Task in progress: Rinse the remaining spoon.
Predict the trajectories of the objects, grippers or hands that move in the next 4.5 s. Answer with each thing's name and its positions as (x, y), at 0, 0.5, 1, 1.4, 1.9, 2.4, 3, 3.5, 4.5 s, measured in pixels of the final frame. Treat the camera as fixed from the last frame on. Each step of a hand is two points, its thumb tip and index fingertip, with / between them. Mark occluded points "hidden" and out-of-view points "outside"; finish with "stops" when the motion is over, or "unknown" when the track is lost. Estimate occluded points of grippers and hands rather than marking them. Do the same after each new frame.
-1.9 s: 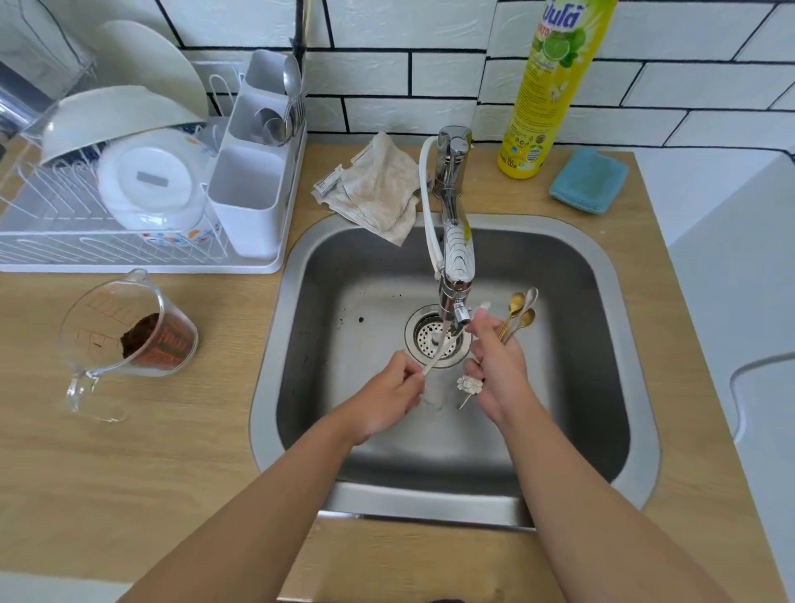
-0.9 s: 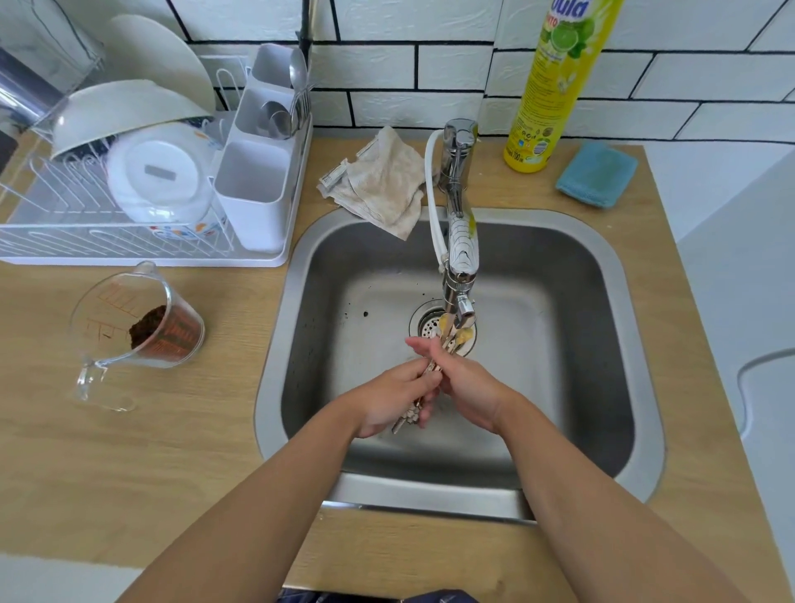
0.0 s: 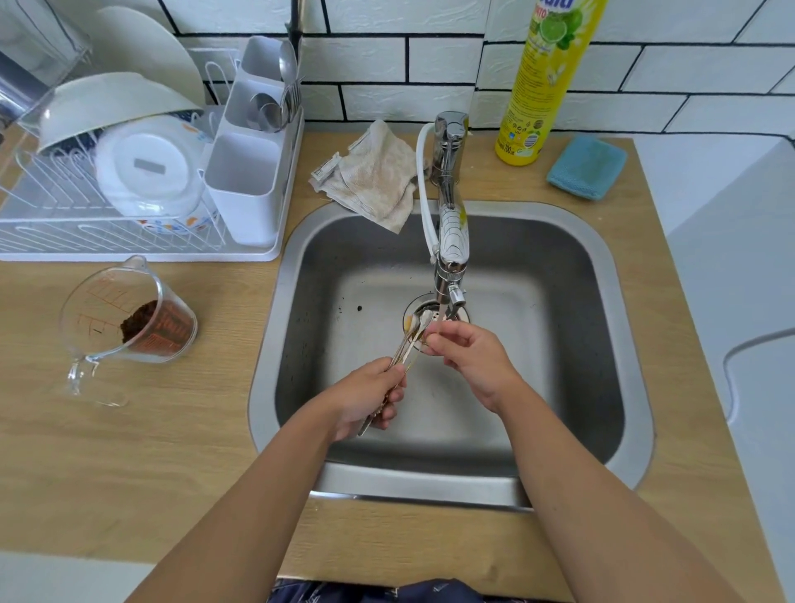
bunch of small gold and silver spoons: (397, 364) (401, 369) (400, 371) (405, 374) (406, 378) (406, 377) (409, 372) (413, 374) (436, 351)
left hand: (404, 365)/(403, 384) (408, 374)/(411, 385) (410, 370)/(415, 375) (417, 368)/(423, 374) (418, 370)/(419, 386) (422, 369)/(428, 378) (417, 363)/(415, 377) (418, 367)/(413, 383) (427, 339)/(439, 366)
right hand: (428, 339)/(426, 331) (435, 328)/(430, 322) (436, 337)/(433, 327) (434, 334)/(425, 334) (431, 331)/(419, 328) (432, 333)/(421, 323) (437, 331)/(421, 326) (436, 327)/(420, 331) (451, 313)/(432, 320)

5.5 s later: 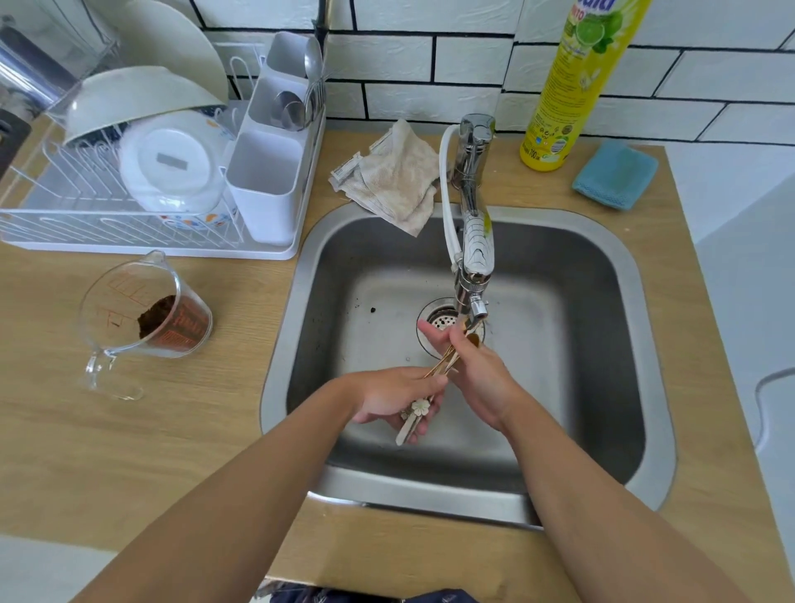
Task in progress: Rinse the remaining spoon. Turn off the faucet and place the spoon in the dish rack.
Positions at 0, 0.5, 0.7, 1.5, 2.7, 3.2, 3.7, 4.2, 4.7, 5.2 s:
bunch of small gold and silver spoons: (437, 374) (434, 373) (434, 369) (482, 337) (378, 334) (377, 331) (378, 331) (356, 304) (359, 321) (367, 326)
left hand: (447, 376)/(438, 404) (432, 385)/(422, 403) (442, 384)/(433, 394) (441, 335)/(453, 344) (384, 344)/(384, 366) (383, 340)/(385, 362) (382, 339)/(384, 361) (364, 318)/(362, 336) (358, 346)/(350, 362) (355, 351)/(355, 359)
right hand: (448, 325)/(418, 330) (449, 329)/(445, 327) (437, 346)/(434, 345) (484, 324)/(473, 326) (507, 223)/(505, 190) (497, 182)/(482, 130) (513, 255)/(517, 285) (526, 300)/(535, 310) (521, 337)/(540, 315) (505, 336)/(527, 308)

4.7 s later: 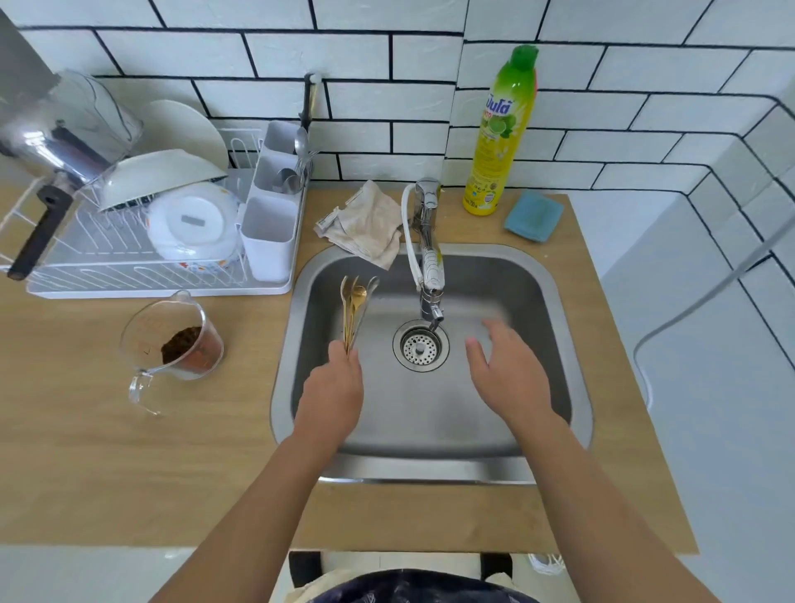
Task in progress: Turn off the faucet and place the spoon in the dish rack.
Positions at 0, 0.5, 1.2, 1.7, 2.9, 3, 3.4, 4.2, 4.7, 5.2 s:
bunch of small gold and silver spoons: (349, 336) (353, 340) (353, 336) (361, 342) (356, 351) (354, 326) (381, 368) (465, 356) (457, 360) (481, 342)
left hand: (349, 355)/(344, 369) (347, 360)/(346, 368) (353, 350)/(347, 364) (353, 367)/(348, 375) (342, 370)/(339, 378) (353, 345)/(347, 359) (375, 387)/(376, 403) (387, 326)/(413, 368) (374, 328)/(409, 350) (357, 319)/(383, 339)
right hand: (472, 338)/(485, 322) (460, 337)/(475, 316) (464, 335)/(480, 320) (464, 335)/(484, 317) (460, 360)/(471, 341) (468, 331)/(480, 309) (448, 358)/(447, 375) (467, 341)/(453, 352) (447, 352)/(435, 363) (471, 330)/(457, 348)

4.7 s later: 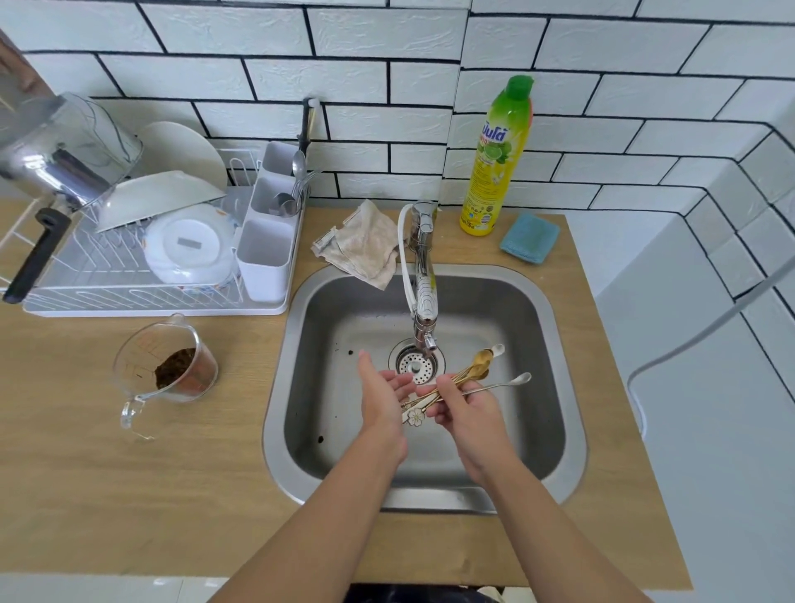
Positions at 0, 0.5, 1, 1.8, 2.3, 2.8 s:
bunch of small gold and silver spoons: (450, 389) (472, 375) (324, 172) (279, 219) stops
left hand: (368, 353)/(403, 374) (351, 344)/(377, 364) (183, 208)/(211, 221) (227, 206)/(234, 214) (227, 206)/(232, 213) (235, 206)/(240, 212)
right hand: (441, 378)/(429, 388) (464, 360)/(450, 377) (320, 170)/(305, 188) (271, 232)/(274, 239) (264, 248)/(280, 226) (306, 269)/(323, 243)

